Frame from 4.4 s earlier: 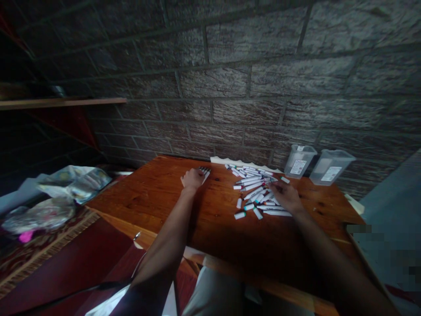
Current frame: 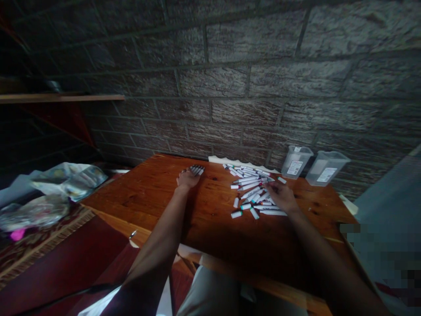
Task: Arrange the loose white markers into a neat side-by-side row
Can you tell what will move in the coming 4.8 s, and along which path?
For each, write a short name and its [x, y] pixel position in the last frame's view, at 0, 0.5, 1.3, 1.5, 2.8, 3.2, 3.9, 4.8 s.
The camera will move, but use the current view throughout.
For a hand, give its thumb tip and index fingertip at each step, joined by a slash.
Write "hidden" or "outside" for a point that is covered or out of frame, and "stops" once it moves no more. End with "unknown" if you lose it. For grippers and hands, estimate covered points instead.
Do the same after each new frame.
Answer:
white marker: hidden [247, 186] [247, 186] [247, 186] [247, 186] [247, 186] [239, 187] [221, 164]
left hand: [201, 175]/[192, 170] [233, 180]/[234, 178] [237, 190]/[237, 189] [238, 190]/[237, 191] [226, 188]/[225, 184] [232, 193]/[232, 182] [235, 189]/[238, 188] [220, 168]/[224, 166]

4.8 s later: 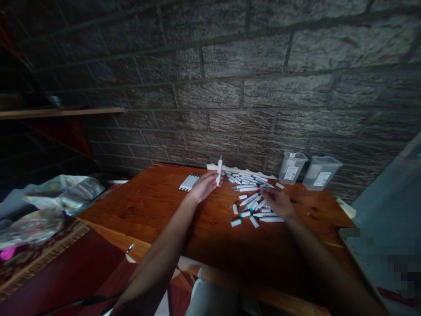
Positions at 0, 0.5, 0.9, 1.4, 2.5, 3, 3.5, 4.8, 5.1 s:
white marker: [219, 172] [213, 184] [205, 182] [203, 183] [202, 182] [198, 185] stops
white marker: hidden [249, 189] [249, 189] [249, 189] [249, 189] [249, 189] [249, 189] [235, 191] [229, 184]
left hand: [219, 175]/[222, 173] [213, 187]/[209, 188] [207, 182]/[203, 183] [203, 183]/[199, 184] [201, 184]/[199, 184] [220, 187]/[220, 187] [226, 186]/[228, 184] [234, 193]/[234, 194] [230, 181]/[232, 179]

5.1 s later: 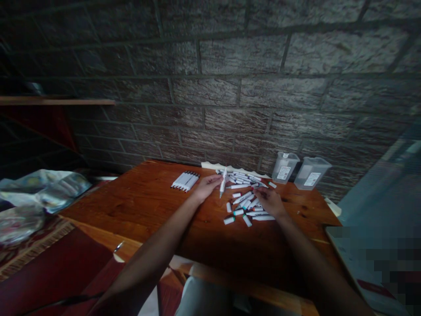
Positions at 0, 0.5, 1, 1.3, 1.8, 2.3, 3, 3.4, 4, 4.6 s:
white marker: [223, 183] [220, 175] [218, 177] [207, 179] [207, 183] [211, 192] [202, 180] stops
left hand: [225, 180]/[227, 178] [219, 176]/[222, 172] [221, 178]/[221, 175] [208, 184]/[206, 182] [205, 186]/[205, 185] [210, 188]/[216, 191] [199, 181]/[198, 183] stops

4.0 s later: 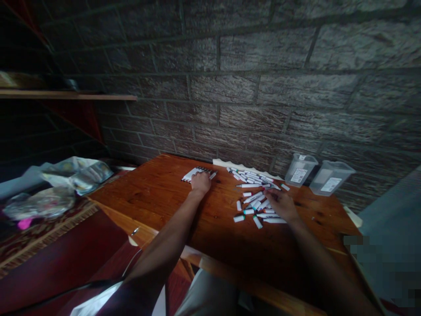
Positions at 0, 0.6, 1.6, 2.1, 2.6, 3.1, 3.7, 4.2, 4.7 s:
left hand: [209, 178]/[209, 179] [208, 178]/[206, 179] [205, 176]/[204, 178] [190, 170]/[191, 170] [196, 173]/[197, 174] [198, 175]/[199, 176] [197, 175]/[198, 175] [199, 175]/[198, 176] [200, 177]/[199, 177]

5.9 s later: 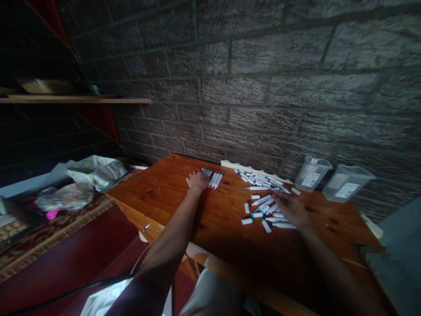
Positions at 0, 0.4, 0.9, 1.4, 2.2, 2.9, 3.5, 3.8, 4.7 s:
left hand: [208, 177]/[203, 173] [206, 177]/[203, 173] [218, 175]/[213, 175] [221, 179]/[217, 180] [215, 179]/[212, 178] [238, 188]/[238, 189] [219, 179]/[212, 178] [216, 180]/[211, 178] [213, 180]/[214, 179]

